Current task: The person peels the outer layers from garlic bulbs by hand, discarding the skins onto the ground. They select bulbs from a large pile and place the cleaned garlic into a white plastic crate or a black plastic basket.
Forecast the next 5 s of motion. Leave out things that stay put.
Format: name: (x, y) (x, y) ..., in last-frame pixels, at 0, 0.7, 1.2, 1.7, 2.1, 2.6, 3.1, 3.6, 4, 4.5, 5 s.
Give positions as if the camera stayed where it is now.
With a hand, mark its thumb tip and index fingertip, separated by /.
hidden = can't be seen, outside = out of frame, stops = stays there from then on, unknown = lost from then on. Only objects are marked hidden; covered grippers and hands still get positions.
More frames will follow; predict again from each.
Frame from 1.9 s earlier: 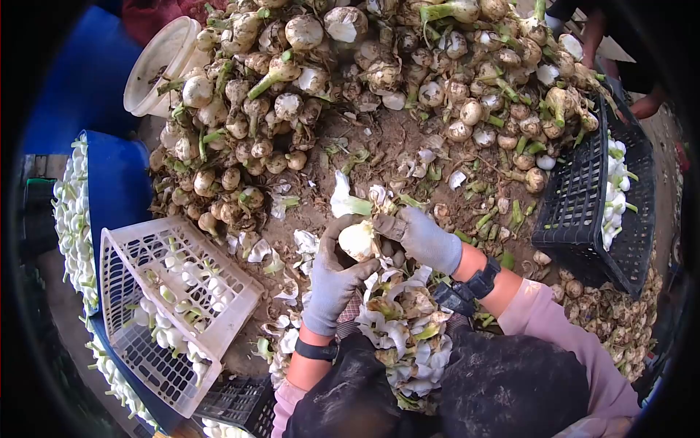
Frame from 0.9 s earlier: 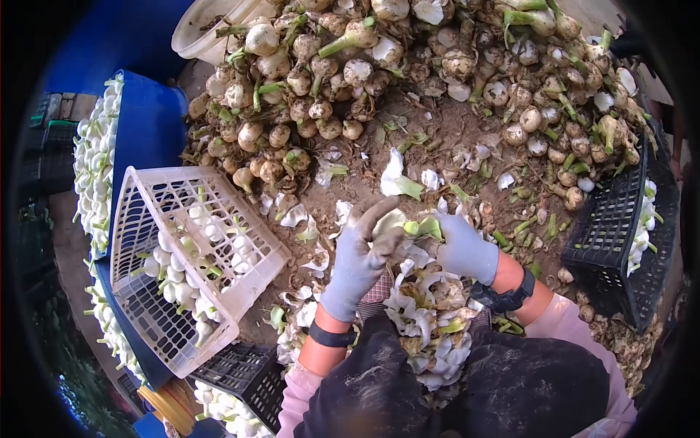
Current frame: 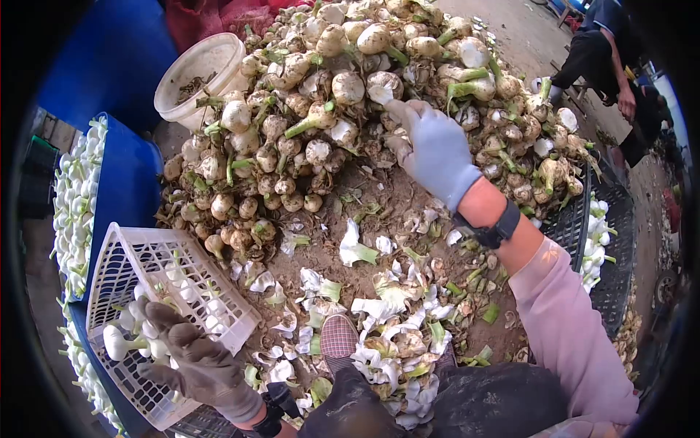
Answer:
garlic bulb: (398, 136) (368, 288) (364, 283) (365, 285) (360, 283) (367, 301) (332, 285) (326, 287) (306, 314) hidden hidden
garlic bulb: hidden hidden hidden hidden hidden hidden hidden (459, 153) (459, 153) (443, 194) (440, 218)
left hand: (146, 368)/(145, 304) (381, 304)/(362, 264) (358, 294)/(359, 259) (355, 298)/(359, 271) (365, 297)/(357, 276) (348, 285)/(360, 280) (304, 272)/(328, 265) (305, 280)/(304, 268) (290, 318)/(298, 289) (321, 277)/(326, 259) (353, 277)/(354, 269)
right hand: (398, 137)/(392, 105) (373, 273)/(377, 273) (389, 278)/(385, 260) (389, 275)/(389, 276) (383, 288)/(377, 277) (420, 278)/(410, 260) (388, 297)/(380, 265) (382, 327)/(382, 307) (400, 273)/(396, 263) (427, 219)/(423, 193) (428, 225)/(430, 211)

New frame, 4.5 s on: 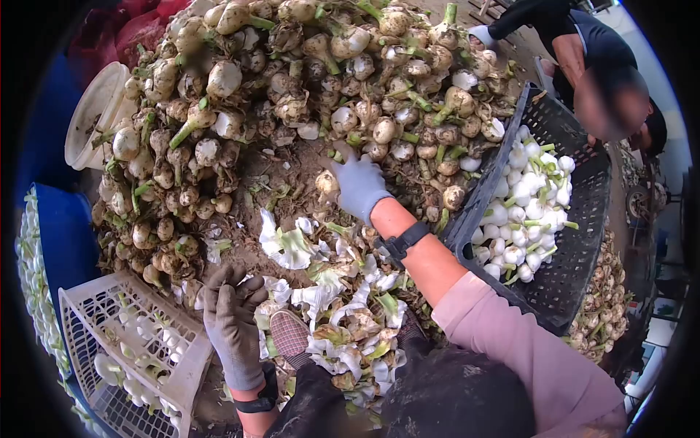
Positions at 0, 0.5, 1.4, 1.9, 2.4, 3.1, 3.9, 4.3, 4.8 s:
garlic bulb: (343, 157) (344, 184) (265, 297) (271, 298) (273, 311) hidden hidden hidden hidden
garlic bulb: (327, 184) (327, 184) (327, 184) (327, 184) (327, 184) (327, 184) (278, 287) (270, 301) (204, 340)
left hand: (221, 287)/(227, 266) (269, 273)/(271, 264) (291, 299)/(272, 268) (286, 296)/(273, 272) (255, 286)/(281, 277) (224, 304)/(183, 274) (260, 281)/(279, 264) (264, 290)/(255, 272) (210, 304)/(237, 295)
right hand: (340, 187)/(329, 160) (342, 194)/(340, 178) (298, 277)/(305, 282) (301, 284)/(300, 278) (338, 274)/(334, 261) (323, 240)/(321, 224) (313, 258)/(310, 251) (309, 294)/(303, 288) (341, 307)/(338, 298)

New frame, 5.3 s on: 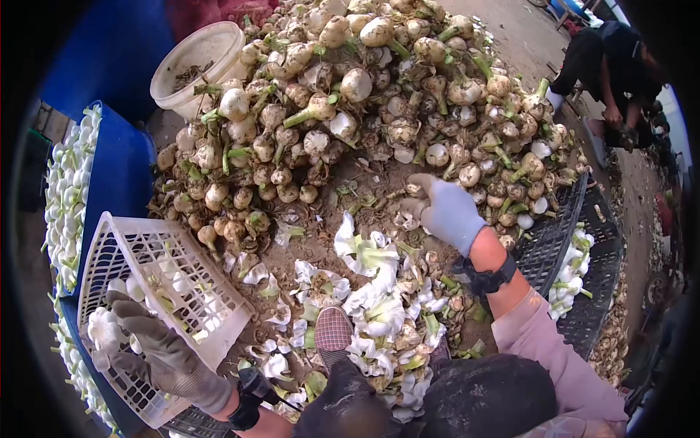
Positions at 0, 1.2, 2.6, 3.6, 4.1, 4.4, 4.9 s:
garlic bulb: hidden (351, 289) (329, 300) (145, 319) hidden hidden hidden
garlic bulb: hidden (368, 190) (368, 190) (368, 190) (340, 263) (336, 285) (339, 282)
left hand: (121, 347)/(113, 297) (368, 302)/(345, 255) (301, 280)/(323, 274) (151, 353)/(168, 285) (354, 275)/(321, 245) (357, 293)/(331, 263) (347, 292)/(331, 257)
right hand: (408, 201)/(415, 177) (374, 274)/(376, 276) (382, 324)/(385, 311) (383, 195)/(397, 179) (351, 250)/(350, 254) (352, 276)/(357, 282) (361, 285)/(353, 276)

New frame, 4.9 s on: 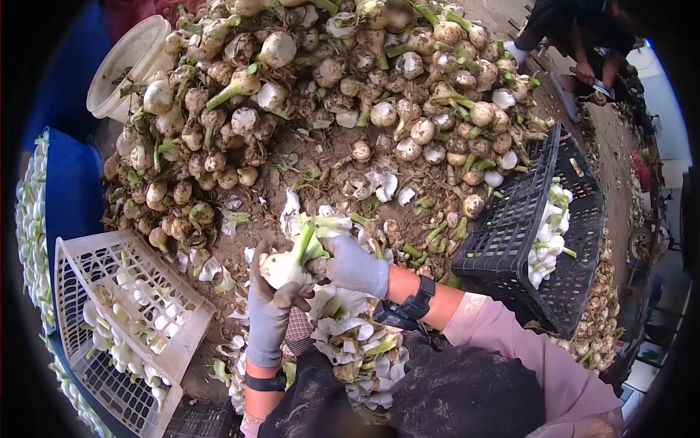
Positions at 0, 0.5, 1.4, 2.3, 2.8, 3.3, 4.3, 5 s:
garlic bulb: (281, 269) (291, 261) (225, 266) (202, 279) hidden hidden hidden hidden
garlic bulb: hidden hidden hidden hidden hidden hidden (292, 100) (292, 285)
heap of garlic skins: (359, 339) (359, 339) (359, 339) (359, 339) (363, 360) (387, 377) hidden (366, 390)
left hand: (287, 281)/(269, 242) (328, 304)/(285, 234) (206, 273)/(210, 254) (195, 297)/(181, 287) (227, 427)/(209, 415) (391, 367)/(388, 340) (260, 236)/(244, 207) (311, 293)/(283, 259)
right hand: (306, 269)/(297, 261) (322, 292)/(304, 276) (503, 284)/(499, 274) (310, 215)/(308, 204) (343, 304)/(333, 278) (356, 335)/(345, 324) (294, 112)/(277, 81) (304, 269)/(305, 271)

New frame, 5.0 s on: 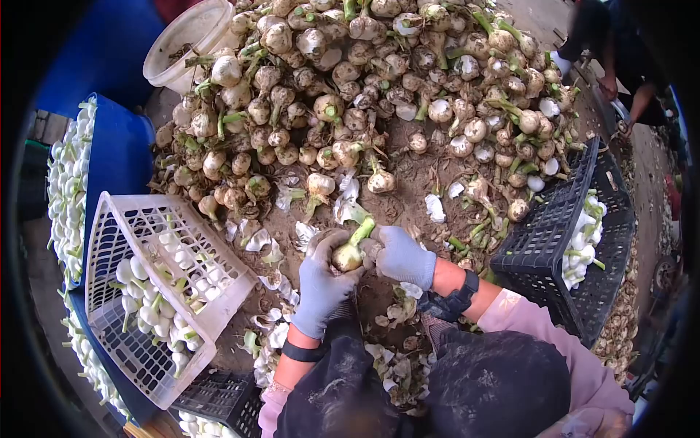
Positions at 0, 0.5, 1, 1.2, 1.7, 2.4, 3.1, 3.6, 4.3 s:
garlic bulb: (347, 257) (346, 238) (345, 263) (297, 233) (305, 240) hidden hidden hidden hidden
garlic bulb: (381, 181) (381, 181) (381, 181) (381, 181) (381, 181) (353, 236) (344, 247) (357, 251) (179, 283)
left hand: (365, 267)/(342, 231) (344, 239)/(328, 214) (319, 238)/(342, 237) (267, 232)/(288, 220) (287, 237)/(305, 224) (352, 239)/(345, 223) (340, 241)/(339, 219) (363, 248)/(350, 228) (175, 292)/(183, 245)
right hand: (361, 243)/(360, 246) (365, 245)/(359, 242) (394, 253)/(393, 244) (399, 322)/(389, 315) (357, 298)/(348, 287) (368, 236)/(360, 207) (373, 244)/(374, 234) (370, 259)/(361, 247) (399, 251)/(383, 233)

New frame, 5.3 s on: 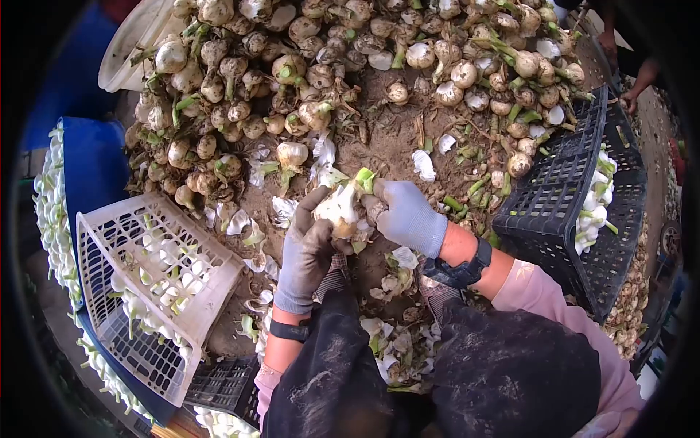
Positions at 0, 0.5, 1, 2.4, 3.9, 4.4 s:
garlic bulb: (339, 214) (336, 215) (326, 219) hidden hidden hidden
garlic bulb: (315, 115) (315, 115) (315, 115) (309, 181) (324, 224) (246, 236)
left hand: (339, 225)/(331, 192) (349, 230)/(331, 194) (300, 213)/(328, 192) (296, 206)/(267, 173) (301, 219)/(303, 216) (196, 233)/(226, 207)
right hand: (362, 203)/(368, 202) (349, 198)/(351, 210) (350, 216)/(347, 196) (324, 159)/(320, 147) (354, 214)/(354, 205) (345, 243)/(335, 221)

